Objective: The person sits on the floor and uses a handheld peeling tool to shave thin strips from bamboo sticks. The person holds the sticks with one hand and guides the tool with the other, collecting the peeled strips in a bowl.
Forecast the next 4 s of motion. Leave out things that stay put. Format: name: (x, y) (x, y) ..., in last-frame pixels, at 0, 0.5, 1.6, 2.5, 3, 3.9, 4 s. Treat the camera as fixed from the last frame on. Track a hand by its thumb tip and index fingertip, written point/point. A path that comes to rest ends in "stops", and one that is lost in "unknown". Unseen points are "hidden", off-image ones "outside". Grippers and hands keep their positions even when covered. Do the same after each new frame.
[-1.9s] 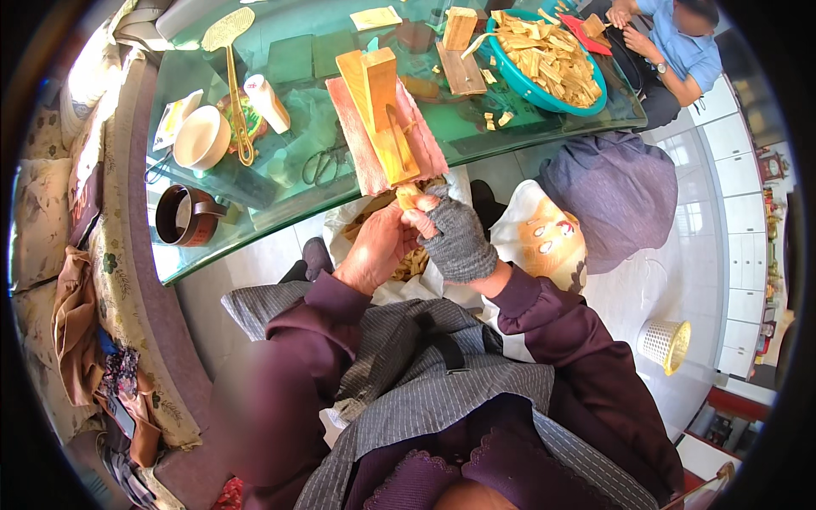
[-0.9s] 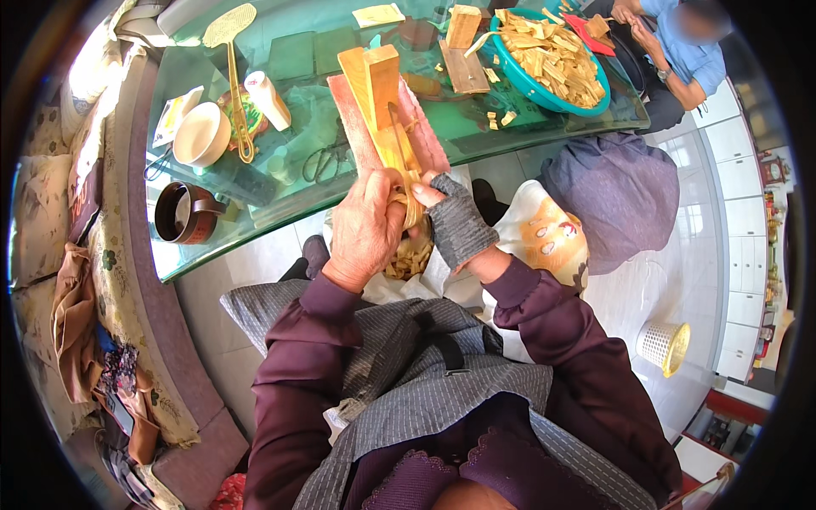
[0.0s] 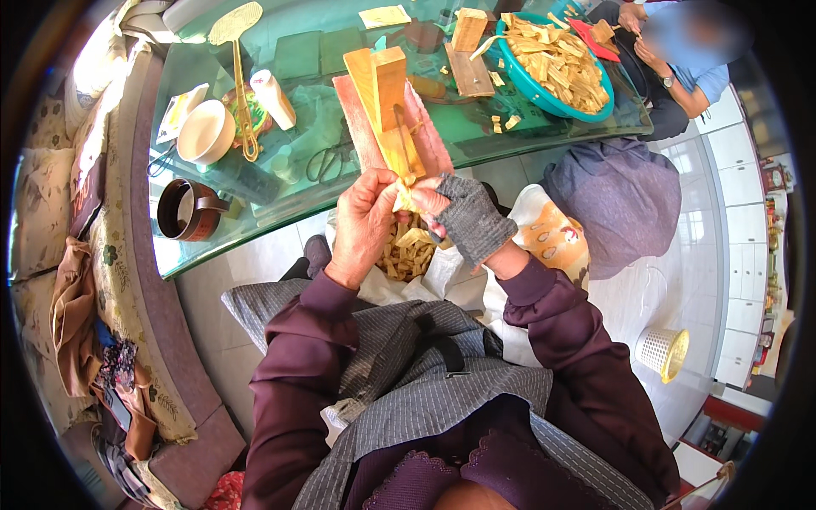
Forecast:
long pale yellow strip: (405, 195) (423, 188) (406, 145) (384, 254) (416, 188) (381, 245) (378, 236)
left hand: (398, 186)/(402, 186) (395, 190)/(394, 188) (381, 147)/(389, 144) (403, 199)/(425, 197) (393, 203)/(404, 187) (397, 182)/(403, 179) (386, 172)/(399, 177)
right hand: (413, 192)/(404, 201) (454, 161)/(450, 174) (423, 148)/(434, 155) (397, 253)/(386, 242) (416, 175)/(416, 182) (410, 229)/(403, 223) (397, 240)/(388, 221)

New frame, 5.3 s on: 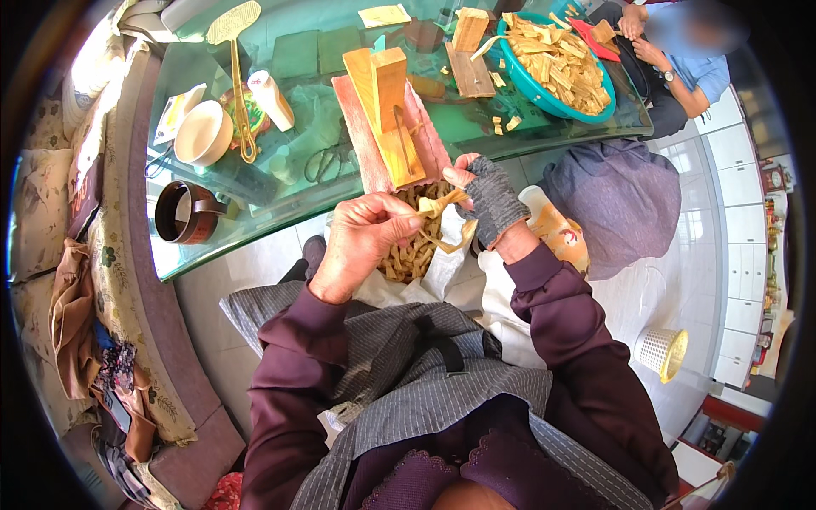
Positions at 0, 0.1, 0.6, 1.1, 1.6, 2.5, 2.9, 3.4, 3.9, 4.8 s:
long pale yellow strip: (436, 205) (425, 198) (416, 213) (401, 151) (401, 158) (405, 212) (405, 214) (412, 195) (432, 200) (413, 227)
left hand: (418, 220)/(414, 218) (409, 214)/(405, 202) (401, 214)/(407, 191) (379, 155)/(388, 153) (382, 164)/(380, 168) (415, 217)/(427, 208) (392, 208)/(399, 188) (403, 199)/(412, 191) (410, 202)/(409, 199) (391, 208)/(395, 194)
right hand: (445, 169)/(456, 171) (437, 173)/(450, 176) (411, 217)/(416, 226) (420, 157)/(429, 162) (416, 149)/(429, 153) (407, 200)/(404, 192) (408, 186)/(403, 198) (423, 203)/(414, 197) (439, 166)/(436, 172) (411, 244)/(415, 239)

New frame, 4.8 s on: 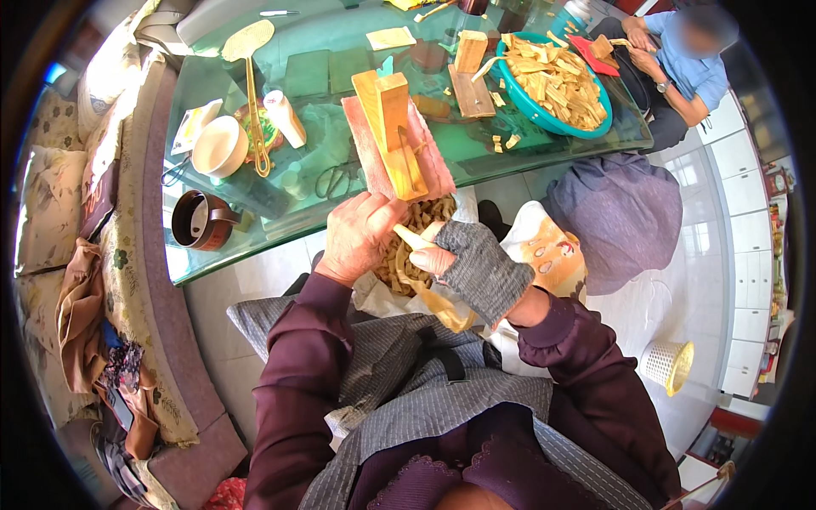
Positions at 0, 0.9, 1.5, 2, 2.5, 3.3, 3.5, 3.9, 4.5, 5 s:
long pale yellow strip: (416, 240) (412, 175) (392, 262) (417, 202) (409, 217) (420, 209) (435, 216) (426, 225) (428, 244) (408, 189)
left hand: (395, 222)/(399, 210) (391, 174)/(387, 183) (415, 224)/(436, 227) (413, 231)/(425, 224) (413, 214)/(414, 206) (420, 217)/(416, 215) (419, 217)/(418, 221) (422, 234)/(426, 209) (413, 244)/(416, 229) (395, 191)/(400, 183)
right hand: (413, 254)/(418, 251) (422, 165)/(434, 167) (403, 265)/(399, 255) (417, 214)/(415, 205) (415, 235)/(419, 220) (429, 204)/(423, 212) (458, 179)/(443, 201) (432, 219)/(438, 225) (421, 260)/(430, 257) (425, 190)/(438, 193)

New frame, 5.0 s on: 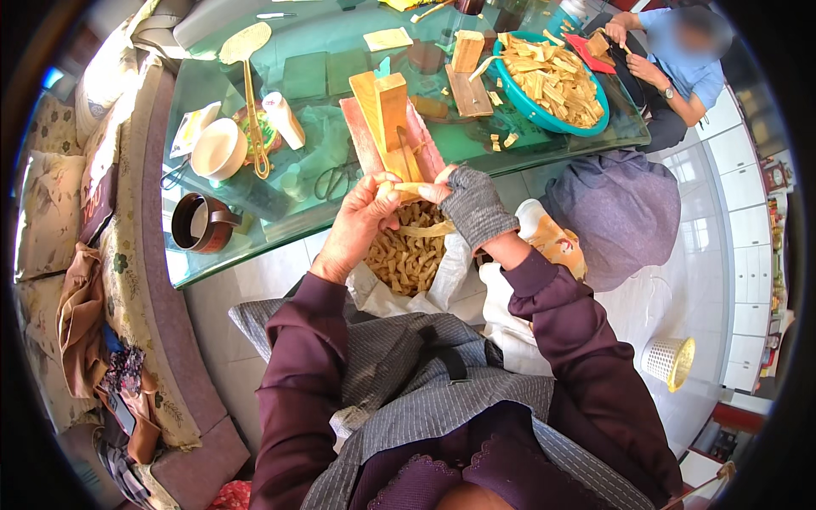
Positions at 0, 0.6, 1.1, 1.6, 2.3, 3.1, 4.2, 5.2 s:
long pale yellow strip: (407, 189) (405, 165) (418, 185) (403, 230) (397, 230) (417, 222) (400, 208) (424, 269)
left hand: (394, 191)/(399, 183) (386, 166)/(384, 167) (377, 178)/(392, 173) (376, 190)/(388, 209) (413, 236)/(423, 245) (400, 239)/(411, 219) (400, 209)/(403, 206) (416, 245)/(432, 223)
right hand: (423, 189)/(437, 192) (416, 162)/(423, 164) (405, 191)/(404, 206) (394, 240)/(395, 242) (415, 243)/(408, 228) (420, 207)/(412, 211) (406, 206)/(406, 215) (419, 244)/(429, 248)

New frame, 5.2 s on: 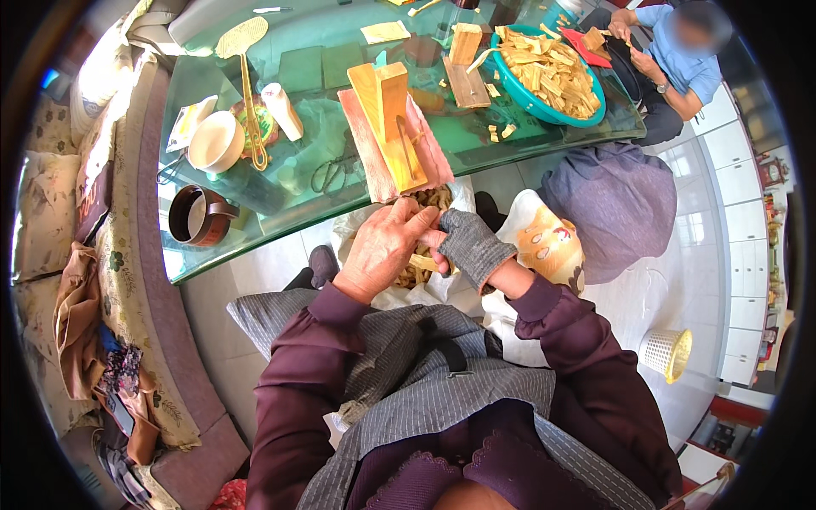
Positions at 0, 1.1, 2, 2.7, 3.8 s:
long pale yellow strip: (423, 259) (407, 152) (396, 234) (415, 223) (420, 192)
left hand: (415, 234)/(431, 212) (385, 156)/(389, 155) (404, 206)/(426, 214) (399, 209)/(410, 194) (414, 199)/(417, 194)
right hand: (418, 234)/(427, 238) (423, 155)/(433, 157) (405, 239)/(405, 231) (419, 194)/(403, 208) (431, 187)/(429, 191)

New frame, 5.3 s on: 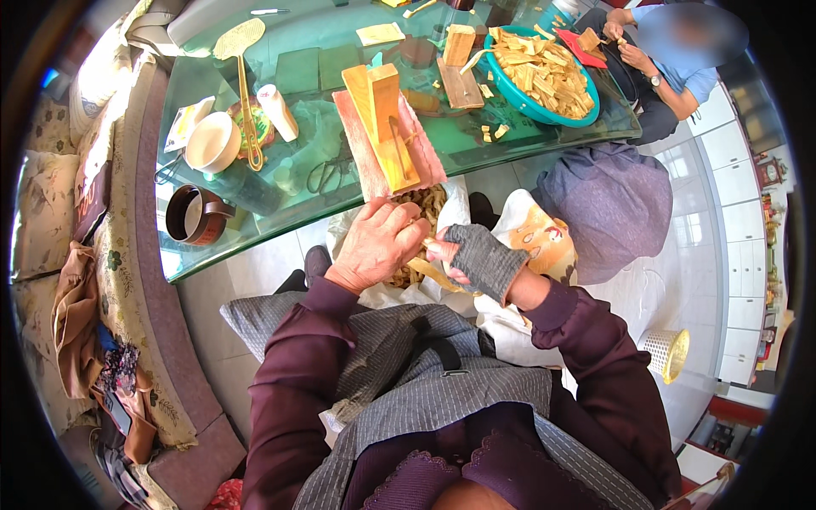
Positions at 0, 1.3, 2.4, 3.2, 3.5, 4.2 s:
long pale yellow strip: (430, 255) (396, 145) (410, 203) (403, 188) (405, 190) (424, 219)
left hand: (412, 243)/(425, 226) (381, 155)/(375, 158) (418, 219)/(427, 215) (394, 192)/(405, 184) (396, 195)/(401, 187) (408, 226)/(412, 198)
right hand: (427, 244)/(441, 265) (409, 147)/(417, 151) (412, 198)/(415, 200) (407, 199)/(407, 193) (410, 189)/(403, 200) (422, 206)/(427, 214)

